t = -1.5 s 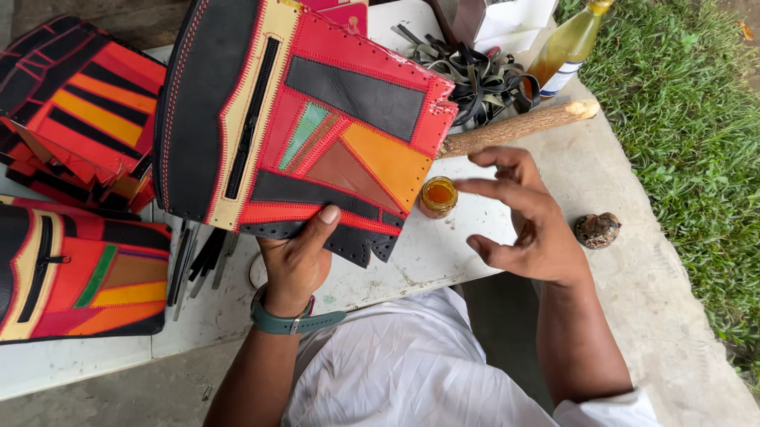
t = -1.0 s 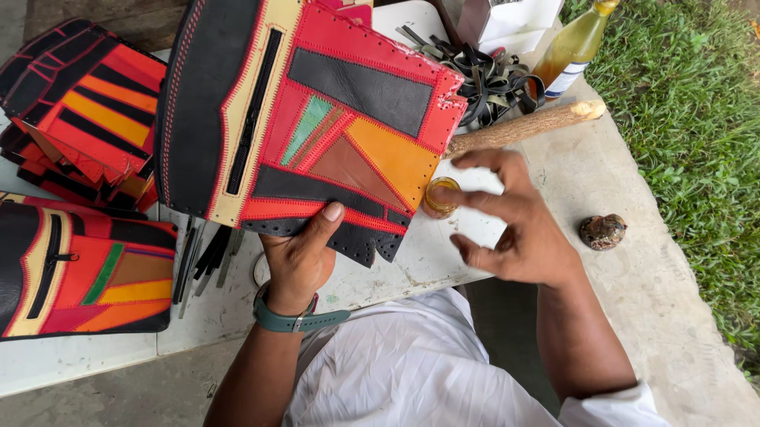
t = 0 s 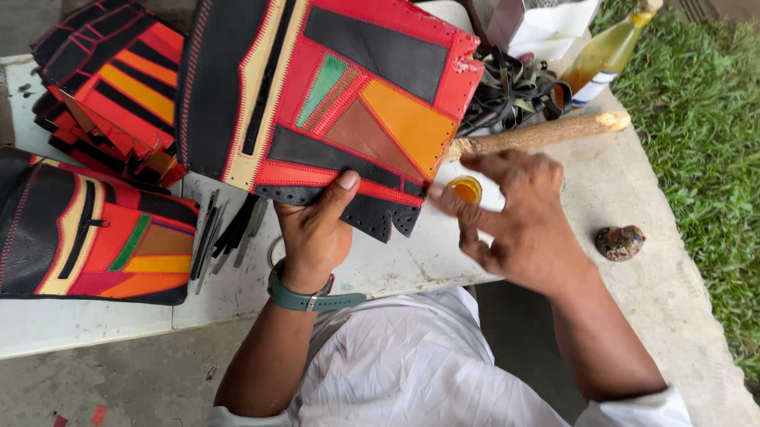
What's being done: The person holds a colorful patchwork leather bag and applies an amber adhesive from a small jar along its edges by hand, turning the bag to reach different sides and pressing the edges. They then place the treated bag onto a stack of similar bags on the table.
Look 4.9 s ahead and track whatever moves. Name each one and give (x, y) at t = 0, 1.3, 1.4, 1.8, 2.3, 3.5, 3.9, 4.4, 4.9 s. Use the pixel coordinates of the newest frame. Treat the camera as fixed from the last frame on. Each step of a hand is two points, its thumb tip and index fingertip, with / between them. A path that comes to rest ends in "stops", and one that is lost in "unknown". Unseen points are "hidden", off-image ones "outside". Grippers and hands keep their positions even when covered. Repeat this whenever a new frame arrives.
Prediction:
patchwork leather bag panels: (327, 97) (339, 106) (339, 104) (339, 100) (352, 104) (312, 143) (325, 140) (338, 141) (314, 134)
left hand: (353, 178)/(327, 144) (365, 183)/(343, 154) (366, 184)/(346, 155) (366, 181)/(344, 153) (374, 190)/(350, 155) (295, 211)/(283, 193) (302, 211)/(281, 179) (306, 217)/(286, 192) (289, 214)/(263, 182)
right hand: (466, 232)/(424, 203) (460, 238)/(439, 193) (462, 227)/(436, 185) (465, 243)/(427, 218) (498, 180)/(513, 101) (496, 201)/(460, 196) (519, 218)/(486, 200) (501, 240)/(497, 168) (515, 248)/(486, 211)

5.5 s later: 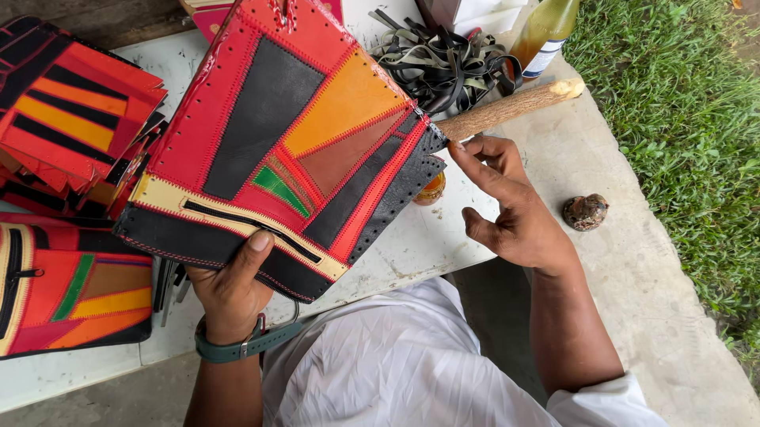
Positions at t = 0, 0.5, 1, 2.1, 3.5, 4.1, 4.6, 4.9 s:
left hand: (263, 239)/(234, 212) (269, 239)/(236, 210) (264, 233)/(239, 211) (254, 233)/(229, 205) (258, 233)/(229, 205) (281, 240)/(249, 210) (272, 234)/(247, 204) (276, 234)/(248, 205)
right hand: (468, 224)/(451, 152) (468, 219)/(438, 160) (478, 210)/(440, 165) (485, 211)/(448, 195) (466, 209)/(442, 168) (460, 190)/(424, 184) (464, 236)/(445, 180) (453, 224)/(429, 168)

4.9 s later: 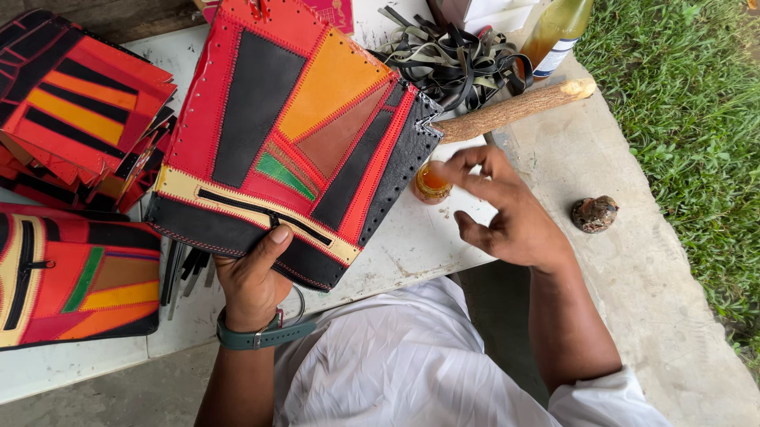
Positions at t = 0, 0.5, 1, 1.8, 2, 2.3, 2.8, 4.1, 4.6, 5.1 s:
patchwork leather bag panels: (294, 145) (296, 142) (298, 127) (298, 124) (298, 120) (299, 117) (297, 104) (314, 115) (313, 104) (310, 100)
left hand: (283, 230)/(256, 201) (286, 229)/(258, 197) (291, 217)/(265, 188) (297, 211)/(276, 184) (297, 206)/(272, 179) (299, 206)/(272, 177) (300, 190)/(267, 160) (310, 196)/(288, 172) (312, 185)/(286, 155) (311, 181)/(285, 151)
right hand: (460, 223)/(438, 167) (453, 227)/(422, 172) (431, 232)/(402, 185) (448, 198)/(441, 174) (439, 220)/(429, 174) (429, 217)/(399, 169) (404, 239)/(369, 199) (440, 246)/(428, 187) (410, 252)/(379, 212) (414, 252)/(378, 226)

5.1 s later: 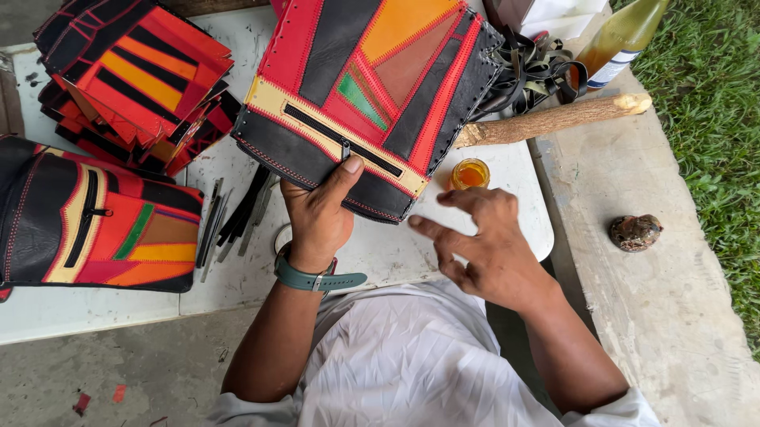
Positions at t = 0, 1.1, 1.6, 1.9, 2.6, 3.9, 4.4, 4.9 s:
patchwork leather bag panels: (366, 85) (379, 132) (384, 142) (356, 82) (352, 107) (386, 147) (437, 207) (470, 129)
left hand: (356, 165)/(335, 133) (324, 204)/(317, 177) (327, 197)/(327, 175) (333, 155)/(318, 118) (313, 174)/(303, 138) (349, 219)/(370, 207) (386, 255)/(407, 250) (332, 221)/(281, 77)
right hand: (447, 247)/(416, 216) (545, 173)/(632, 123) (555, 174)/(652, 130) (484, 192)/(494, 153) (567, 163)/(726, 82) (579, 116)/outside (474, 167)/(363, 34) (533, 128)/outside

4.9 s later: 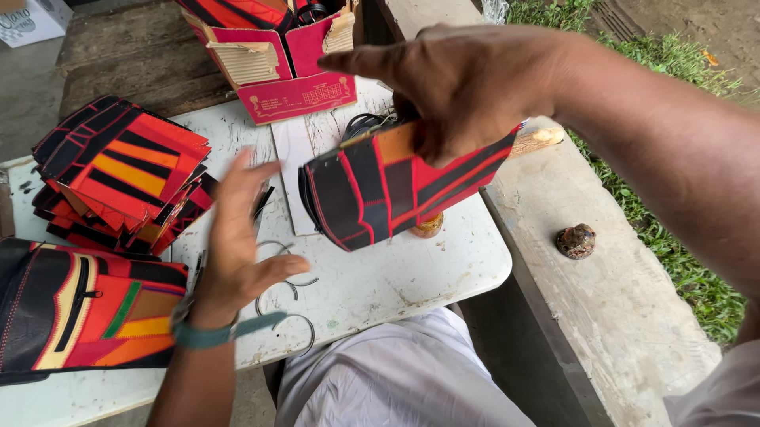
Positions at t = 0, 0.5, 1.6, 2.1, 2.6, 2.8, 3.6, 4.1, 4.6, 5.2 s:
patchwork leather bag panels: (404, 178) (328, 183) (315, 219) (308, 223) (302, 224) (310, 226) (257, 222) (363, 235) (401, 250) (397, 250)
left hand: (302, 268)/(249, 159) (306, 241)/(297, 216) (292, 275)/(283, 252) (285, 287)/(271, 254) (282, 289)/(270, 261) (287, 288)/(275, 256) (237, 274)/(194, 247) (315, 254)/(310, 218) (357, 260)/(361, 224) (354, 265)/(356, 227)
right hand: (449, 170)/(350, 47) (544, 120)/outside (432, 264)/(438, 155) (431, 278)/(446, 166) (436, 281)/(444, 175) (429, 273)/(440, 160) (436, 248)/(428, 226) (495, 188)/(457, 157) (421, 198)/(368, 166) (429, 197)/(385, 169)

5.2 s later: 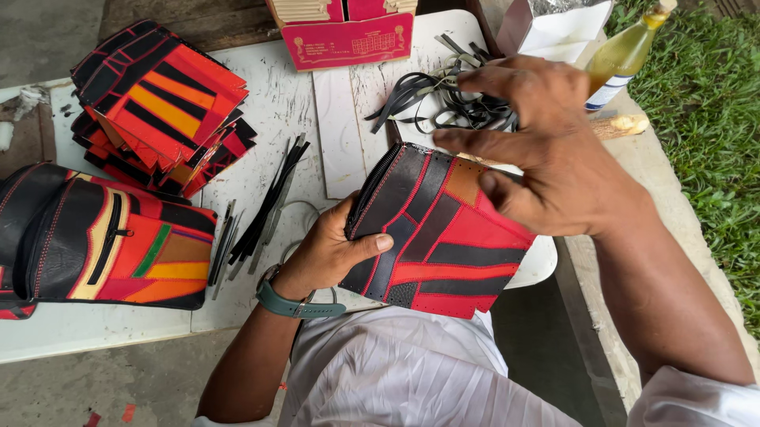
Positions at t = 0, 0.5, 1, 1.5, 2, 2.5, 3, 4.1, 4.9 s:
patchwork leather bag panels: (437, 231) (360, 197) (309, 193) (366, 213) (415, 235) (411, 234) (393, 230) (380, 231) (350, 232)
left hand: (388, 240)/(396, 200) (317, 223)/(309, 188) (267, 221)/(248, 183) (316, 230)/(313, 195) (362, 243)/(366, 201) (357, 243)/(361, 204) (336, 241)/(336, 200) (326, 245)/(325, 199) (297, 248)/(288, 202)
right hand: (492, 182)/(445, 142) (536, 188)/(513, 148) (499, 205)/(465, 205) (537, 205)/(501, 170) (483, 200)/(442, 164) (503, 205)/(459, 164) (520, 200)/(488, 166) (487, 212)/(439, 170) (516, 199)/(473, 156)

